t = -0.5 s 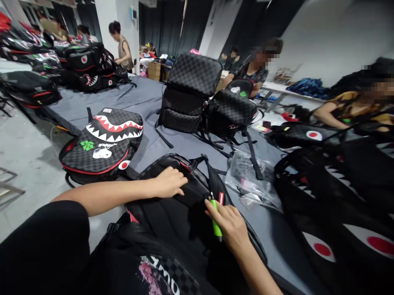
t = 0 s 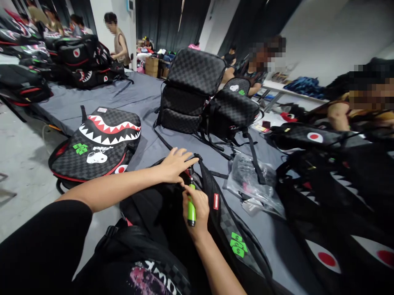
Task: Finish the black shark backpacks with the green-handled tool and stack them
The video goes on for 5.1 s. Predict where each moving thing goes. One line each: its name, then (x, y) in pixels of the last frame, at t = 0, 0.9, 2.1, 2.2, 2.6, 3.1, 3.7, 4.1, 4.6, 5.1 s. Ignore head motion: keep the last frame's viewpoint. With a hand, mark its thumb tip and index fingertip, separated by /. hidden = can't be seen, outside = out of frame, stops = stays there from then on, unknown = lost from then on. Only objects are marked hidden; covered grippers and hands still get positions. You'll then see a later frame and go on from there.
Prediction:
green-handled tool: (191, 205) (194, 219) (199, 196) (196, 196) (193, 196) stops
black checkered shark backpack: (200, 225) (199, 232) (185, 220) (186, 220) (187, 218) (187, 218) (186, 218) stops
left hand: (182, 182)/(195, 160) (180, 190)/(197, 169) (184, 185)/(195, 164) (184, 185)/(195, 164) (182, 182)/(195, 165) stops
right hand: (184, 196)/(181, 189) (186, 209)/(185, 198) (193, 198)/(190, 193) (193, 198)/(188, 192) (190, 197)/(186, 190) (188, 196)/(185, 190) (190, 197)/(186, 192) (189, 196)/(185, 191) (188, 194)/(185, 191) (187, 191)/(185, 192)

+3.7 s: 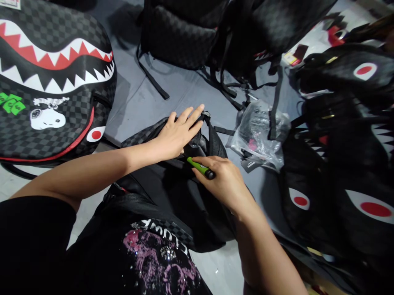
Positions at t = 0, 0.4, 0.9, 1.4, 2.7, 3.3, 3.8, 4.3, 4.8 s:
green-handled tool: (199, 167) (197, 166) (197, 165) (197, 167) (192, 163) (182, 161) (184, 161) (180, 159) (174, 156)
black checkered shark backpack: (187, 188) (186, 187) (186, 186) (186, 186) (189, 188) (193, 188) (195, 188) (193, 187) (192, 187)
left hand: (182, 146)/(203, 121) (181, 146)/(202, 121) (181, 147)/(202, 121) (181, 147)/(206, 120) (180, 145)/(204, 120) (161, 152)/(192, 111) (158, 142)/(192, 116) stops
right hand: (194, 167)/(188, 160) (193, 166)/(187, 159) (190, 164)/(186, 159) (190, 162)/(188, 161) (187, 161)/(184, 158) (176, 159)/(174, 154) (178, 160)/(176, 155) (174, 158)/(172, 154) (169, 156)/(166, 151)

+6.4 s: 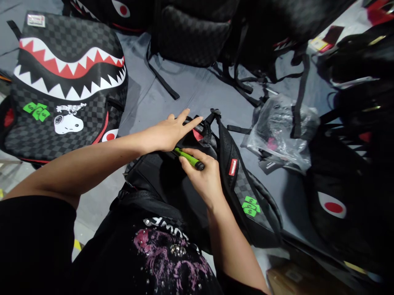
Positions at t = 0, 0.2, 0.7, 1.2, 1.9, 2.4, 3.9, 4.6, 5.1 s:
green-handled tool: (189, 159) (189, 159) (186, 158) (185, 159) (192, 160) (195, 161) (289, 169) (314, 187) (290, 184)
black checkered shark backpack: (203, 187) (204, 187) (203, 186) (202, 186) (202, 187) (202, 186) (198, 188) (195, 189) (194, 190)
black and white hang tags: (270, 165) (270, 165) (270, 165) (270, 165) (270, 165) (270, 165) (272, 165) (287, 173) (266, 166)
right hand: (183, 158)/(180, 152) (183, 158)/(181, 152) (181, 157)/(179, 152) (180, 158)/(179, 152) (184, 156)/(182, 152) (186, 157)/(184, 153) (277, 163)/(277, 165) (300, 174)/(300, 175) (294, 165)/(285, 165)

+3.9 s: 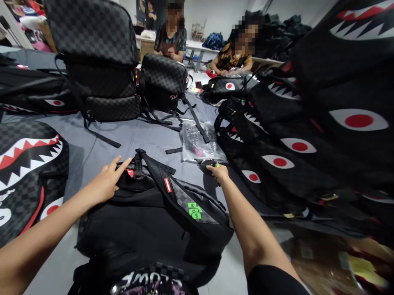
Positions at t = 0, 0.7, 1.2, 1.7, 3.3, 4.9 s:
green-handled tool: (216, 166) (230, 173) (220, 177) (229, 175) hidden (257, 31)
black checkered shark backpack: (154, 217) (148, 232) (144, 246) (150, 242) (90, 240) hidden
left hand: (113, 184)/(129, 159) (113, 185)/(128, 159) (112, 188)/(127, 159) (117, 181)/(124, 157) (113, 203)/(99, 182) unknown
right hand: (208, 165)/(210, 166) (218, 167)/(219, 168) (213, 163)/(211, 164) (220, 161)/(220, 161) unknown

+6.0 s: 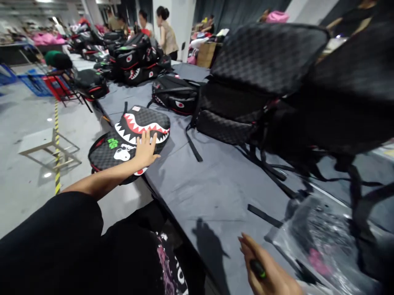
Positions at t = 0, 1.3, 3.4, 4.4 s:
green-handled tool: (257, 269) (189, 246) (218, 239) (234, 276)
black checkered shark backpack: (129, 141) (205, 216) (200, 207) (173, 197)
left hand: (158, 154)/(155, 133) (141, 199)/(146, 184) (190, 207)/(196, 195) (206, 208)/(205, 213)
right hand: (244, 257)/(239, 239) (195, 240)/(185, 211) (205, 222)/(215, 224) (230, 263)/(233, 253)

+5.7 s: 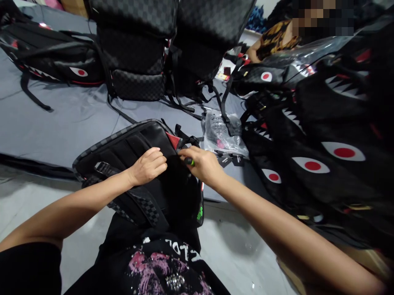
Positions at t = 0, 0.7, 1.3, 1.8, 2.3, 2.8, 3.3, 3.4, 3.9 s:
green-handled tool: (189, 161) (170, 161) (168, 160) (170, 160) (142, 130) (210, 163) (199, 171) (194, 171) (192, 164)
black checkered shark backpack: (145, 176) (147, 175) (150, 186) (150, 184) (151, 184) (147, 183) (139, 173) stops
left hand: (164, 164)/(165, 166) (160, 162)/(161, 163) (145, 130)/(137, 124) (145, 130)/(137, 125) (133, 125)/(135, 121) (175, 169)/(170, 160) (172, 168)/(169, 162) (170, 166)/(169, 163) (169, 164)/(168, 163)
right hand: (184, 159)/(176, 153) (173, 160)/(160, 155) (173, 159)/(161, 155) (174, 159)/(167, 159) (145, 127)/(143, 126) (198, 160)/(198, 153) (185, 165)/(184, 165) (180, 165)/(179, 163) (177, 160)/(178, 161)

